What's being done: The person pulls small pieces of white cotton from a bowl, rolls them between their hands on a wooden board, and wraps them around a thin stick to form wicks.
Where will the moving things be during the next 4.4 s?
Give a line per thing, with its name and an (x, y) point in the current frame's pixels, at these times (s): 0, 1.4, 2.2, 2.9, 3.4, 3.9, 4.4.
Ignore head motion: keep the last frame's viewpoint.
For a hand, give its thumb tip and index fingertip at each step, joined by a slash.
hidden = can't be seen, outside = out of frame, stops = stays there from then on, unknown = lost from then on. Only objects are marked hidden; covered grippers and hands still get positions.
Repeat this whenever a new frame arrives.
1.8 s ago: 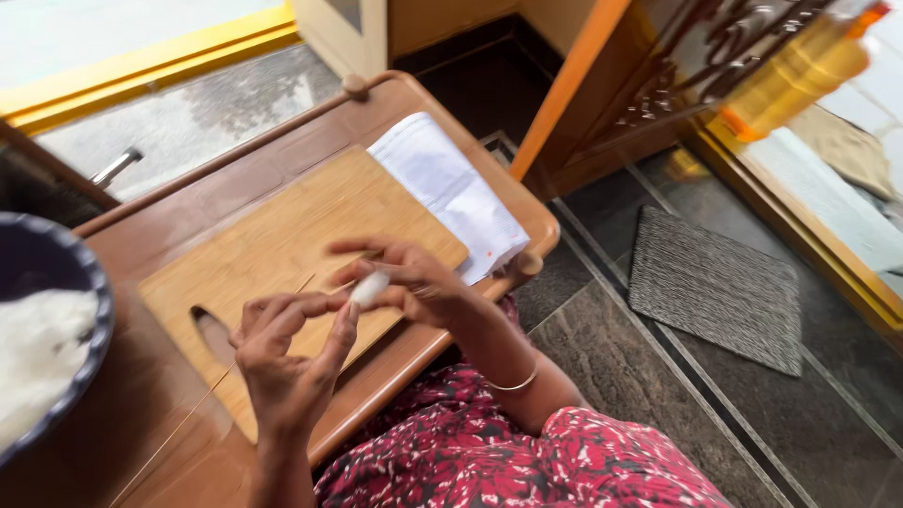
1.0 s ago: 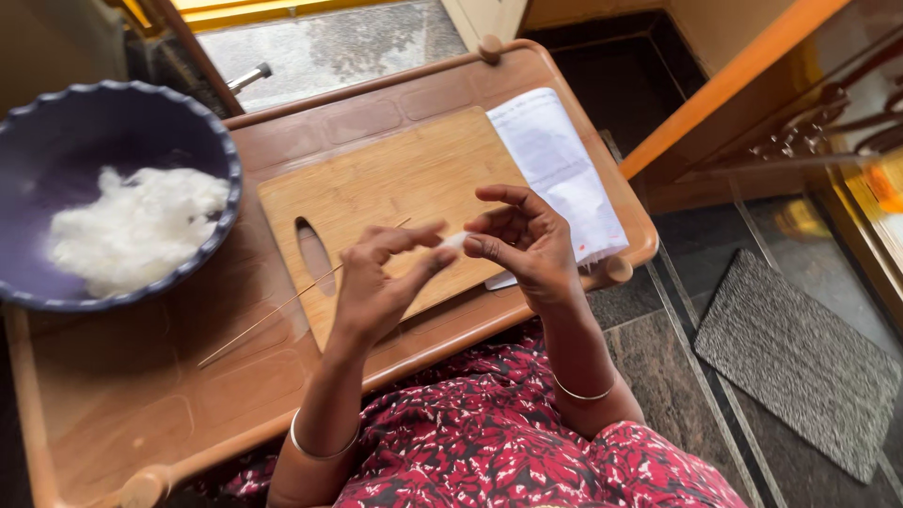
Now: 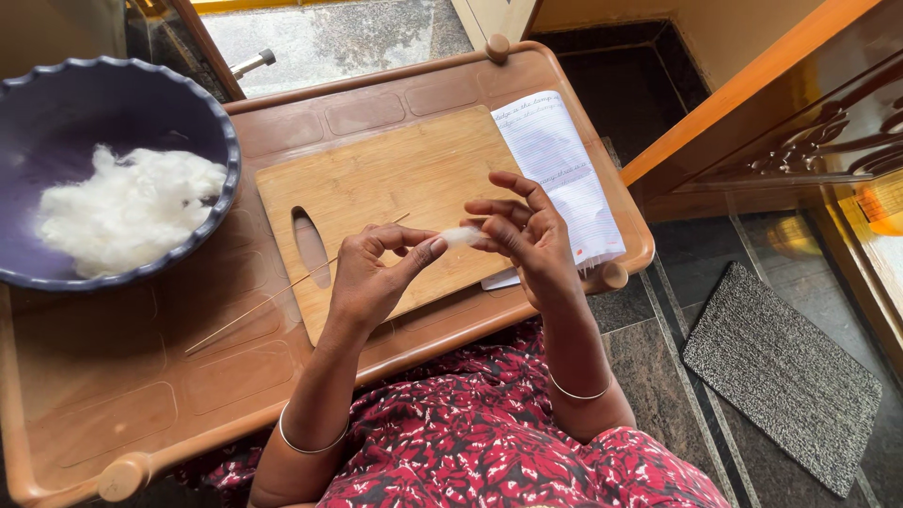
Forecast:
thin wooden stick: (296, 282) (296, 282) (296, 282) (284, 292) (330, 268) (300, 299) (319, 306)
small white cotton piece: (461, 236) (453, 245) (441, 254) (449, 234) (449, 234) (423, 248) (413, 245)
left hand: (441, 248)/(436, 239) (432, 247)/(433, 246) (430, 266)/(423, 259) (304, 283)/(297, 280) (376, 253)/(371, 254) (322, 267)/(318, 263) (342, 289)/(337, 289)
right hand: (483, 229)/(493, 181) (443, 265)/(467, 199) (459, 247)/(467, 206) (462, 216)/(477, 189) (489, 221)/(494, 201) (434, 241)/(442, 233) (419, 244)/(442, 189)

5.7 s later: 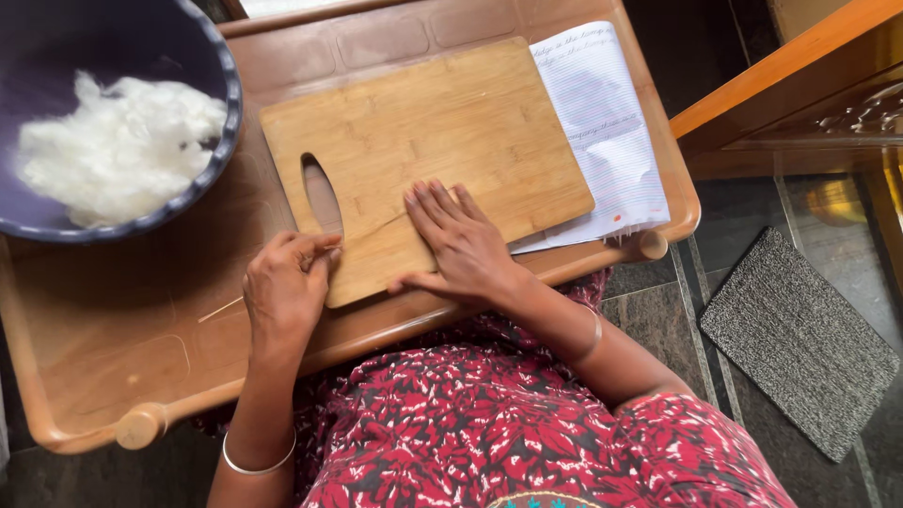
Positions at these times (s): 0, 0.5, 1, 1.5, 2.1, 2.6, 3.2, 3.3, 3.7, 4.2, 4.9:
thin wooden stick: (325, 254) (310, 246) (317, 253) (328, 261) (404, 277) (450, 263) (437, 262) (414, 259) (362, 241) (316, 251) (331, 236)
small white cotton piece: hidden hidden hidden (426, 202) (506, 239) (695, 267) (647, 241) hidden hidden hidden hidden
left hand: (333, 255)/(334, 243) (317, 244)/(314, 234) (318, 258)/(315, 251) (329, 264)/(324, 257) (419, 273)/(419, 262) (472, 252)/(471, 241) (450, 250)/(446, 238) (432, 244)/(429, 234) (379, 239)/(375, 229) (298, 249)/(288, 234) (219, 156)/(147, 109)
right hand: (393, 288)/(415, 192) (369, 269)/(383, 170) (391, 263)/(415, 167) (409, 268)/(427, 180) (539, 256)/(543, 227) (717, 286)/(725, 285) (682, 238)/(697, 246) (698, 248)/(713, 259) (656, 238)/(668, 246) (474, 217)/(481, 209) (183, 140)/(177, 102)

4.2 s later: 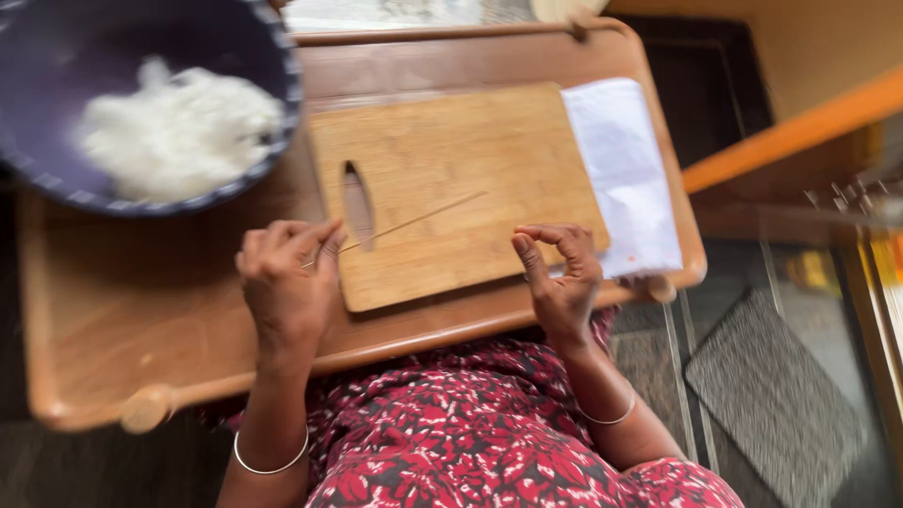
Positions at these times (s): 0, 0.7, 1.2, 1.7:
thin wooden stick: (360, 243) (376, 232) stops
left hand: (341, 238)/(335, 222) (285, 138)/(234, 81) (275, 126)/(271, 123) (276, 124)/(269, 124)
right hand: (516, 239)/(522, 233) (261, 116)/(263, 81) (311, 80)/(313, 73) (322, 75)/(316, 64)

